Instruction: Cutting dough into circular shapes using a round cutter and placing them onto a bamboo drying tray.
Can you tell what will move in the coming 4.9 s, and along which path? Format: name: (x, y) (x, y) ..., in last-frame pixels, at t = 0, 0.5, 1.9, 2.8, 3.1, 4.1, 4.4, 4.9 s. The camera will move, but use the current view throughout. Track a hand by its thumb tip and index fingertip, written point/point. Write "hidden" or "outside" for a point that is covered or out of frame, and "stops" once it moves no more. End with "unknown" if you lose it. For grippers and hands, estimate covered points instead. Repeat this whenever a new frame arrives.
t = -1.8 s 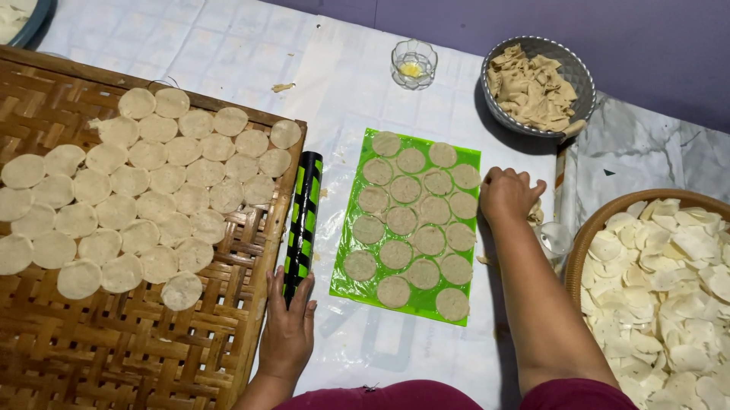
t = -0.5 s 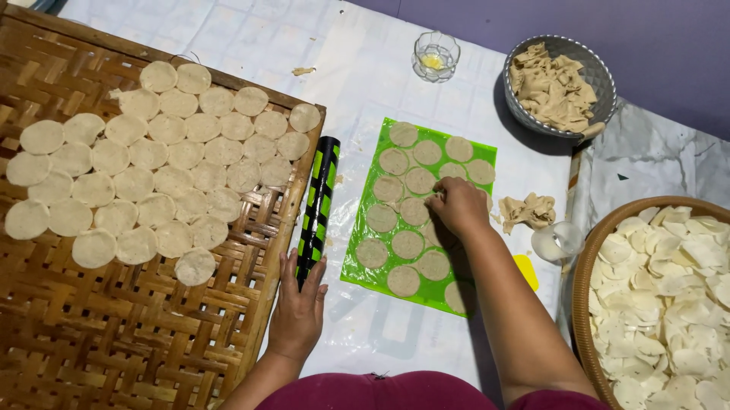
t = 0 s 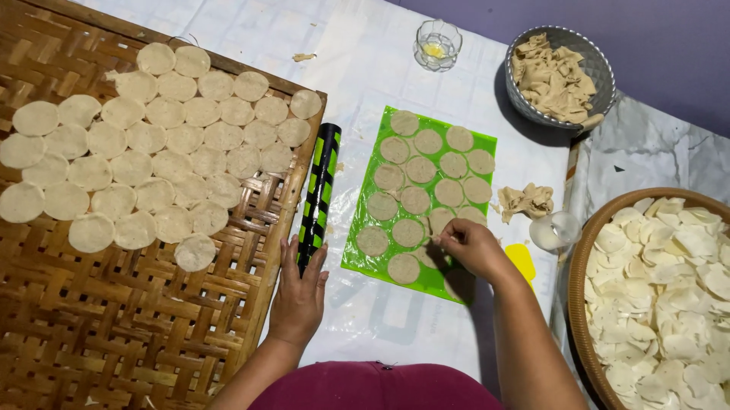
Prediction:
thin dough scrap: (436, 239) (425, 244) (460, 226) hidden hidden hidden hidden hidden
right hand: (440, 242)/(446, 246) (426, 239)/(433, 240) (472, 220)/(470, 223) (444, 169)/(443, 166) (416, 154)/(427, 157) (406, 166)/(410, 164) (411, 188)/(408, 189) (430, 168)/(432, 165)

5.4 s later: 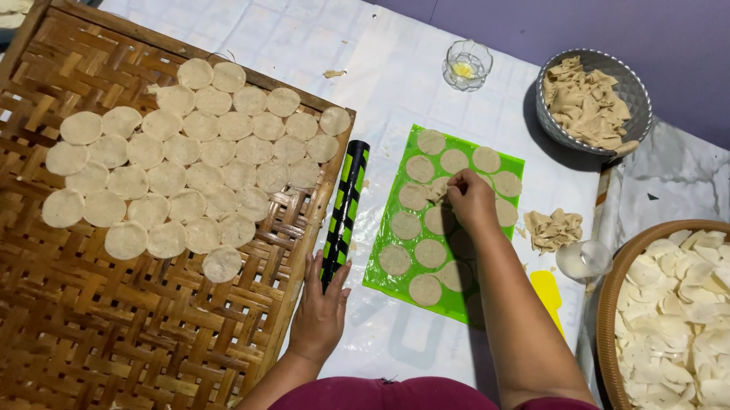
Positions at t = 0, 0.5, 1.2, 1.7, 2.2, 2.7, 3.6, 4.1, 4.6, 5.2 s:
right hand: (452, 190)/(452, 188) (435, 178)/(438, 180) (588, 231)/(579, 210) (478, 261)/(491, 264) (533, 241)/(535, 236) (453, 269)/(452, 262) (443, 287)/(441, 275) (496, 231)/(489, 221) (493, 201)/(497, 205) (555, 223)/(553, 221)

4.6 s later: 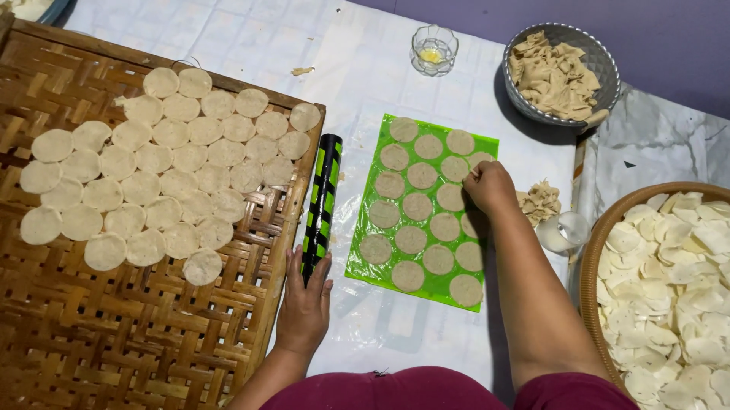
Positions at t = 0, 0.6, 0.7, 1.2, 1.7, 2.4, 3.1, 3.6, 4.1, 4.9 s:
yellow spatula: (533, 294) (533, 294) (533, 294) (534, 295) (549, 340) (490, 367) (483, 355) (476, 337) (465, 342) (443, 348)
round dough disc: (465, 289) (465, 289) (465, 289) (465, 289) (465, 289) (465, 289) (449, 283) (448, 283) (432, 289) (238, 231)
left hand: (329, 284)/(329, 255) (328, 283)/(329, 255) (328, 283)/(328, 256) (329, 284)/(325, 256) (320, 287)/(313, 260) (325, 291)/(317, 260) (402, 294)/(413, 293) (399, 290)/(410, 290) (423, 284)/(420, 281) (238, 234)/(237, 226)
right hand: (471, 180)/(476, 184) (534, 195)/(533, 194) (537, 198)/(535, 181) (534, 307)/(535, 305) (543, 339)/(553, 318) (488, 370)/(495, 362) (484, 363)/(491, 342) (478, 336)/(478, 324) (470, 343)/(470, 324) (459, 347)/(463, 327)

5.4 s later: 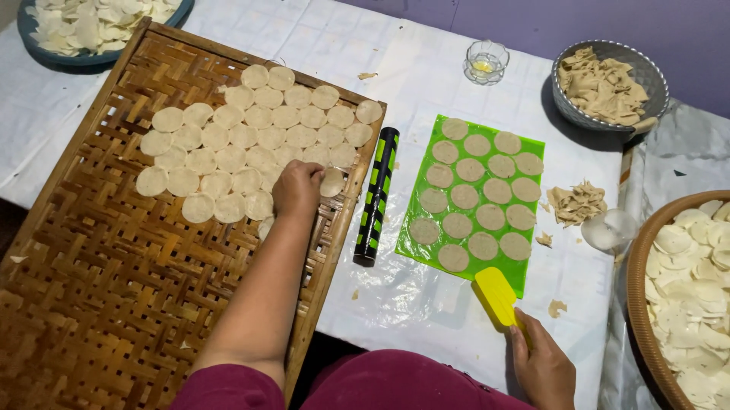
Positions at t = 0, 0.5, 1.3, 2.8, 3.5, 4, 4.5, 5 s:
yellow spatula: (501, 306) (527, 300) (527, 292) (469, 296) (480, 296) (529, 289) (528, 254) (487, 256)
round dough disc: (516, 246) (516, 246) (516, 246) (329, 226) (314, 205) stops
round dough disc: (520, 216) (520, 216) (520, 216) (520, 216) (520, 216) (520, 216) (517, 218) (462, 224)
left hand: (321, 173)/(320, 174) (308, 166)/(310, 165) (434, 288)/(440, 277) (322, 222)/(326, 213) (306, 194)/(297, 196) (297, 195)/(294, 188) (356, 227)/(344, 213) (405, 228)/(419, 235)
right hand: (513, 334)/(519, 315) (534, 328)/(542, 311) (540, 312)/(540, 305) (486, 321)/(486, 303) (494, 324)/(496, 305) (536, 310)/(544, 300) (536, 271)/(538, 265) (502, 277)/(501, 260)

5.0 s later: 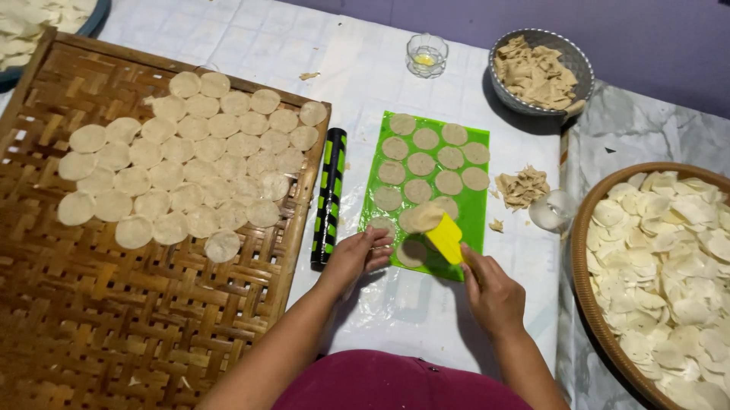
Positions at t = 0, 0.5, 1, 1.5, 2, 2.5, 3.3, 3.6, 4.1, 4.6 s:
yellow spatula: (449, 245) (401, 270) (411, 270) (422, 267) (495, 231) (492, 205) (393, 265) (393, 264) (399, 266) (453, 244)
round dough disc: (422, 216) (354, 249) (267, 247) (258, 230) (252, 231) stops
round dough disc: (476, 179) (476, 179) (476, 179) (476, 179) (476, 179) (476, 179) (362, 243) (318, 231) (286, 243) (284, 230)
left hand: (368, 226)/(383, 231) (351, 249)/(354, 242) (254, 250)/(257, 240) (242, 224)/(243, 223) (300, 235)/(304, 218) (350, 266)/(355, 248) (349, 244)/(353, 239) (305, 238)/(307, 231) (277, 236)/(280, 232) (268, 222)/(271, 217)
right hand: (465, 265)/(463, 248) (421, 295)/(420, 270) (429, 296)/(429, 273) (439, 292)/(440, 271) (501, 245)/(504, 239) (495, 217)/(500, 216) (415, 286)/(406, 260) (414, 287)/(410, 263) (422, 291)/(417, 266) (468, 270)/(470, 250)

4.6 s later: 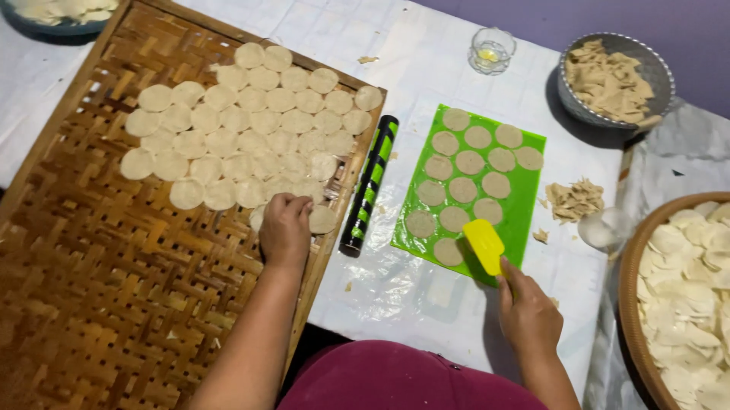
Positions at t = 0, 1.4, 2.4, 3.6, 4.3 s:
yellow spatula: (489, 254) (458, 232) (458, 256) (500, 234) (429, 259)
round dough disc: (496, 184) (430, 207) (333, 201) stops
round dough disc: (488, 211) (488, 211) (488, 211) (484, 207) (391, 226)
left hand: (306, 208)/(309, 204) (404, 198)/(416, 211) (323, 190)/(323, 189) (381, 217)/(386, 212) (384, 224)/(386, 217)
right hand: (503, 282)/(507, 262) (476, 254)/(472, 236) (475, 283)/(476, 262) (513, 257)/(514, 244) (450, 286)/(448, 263)

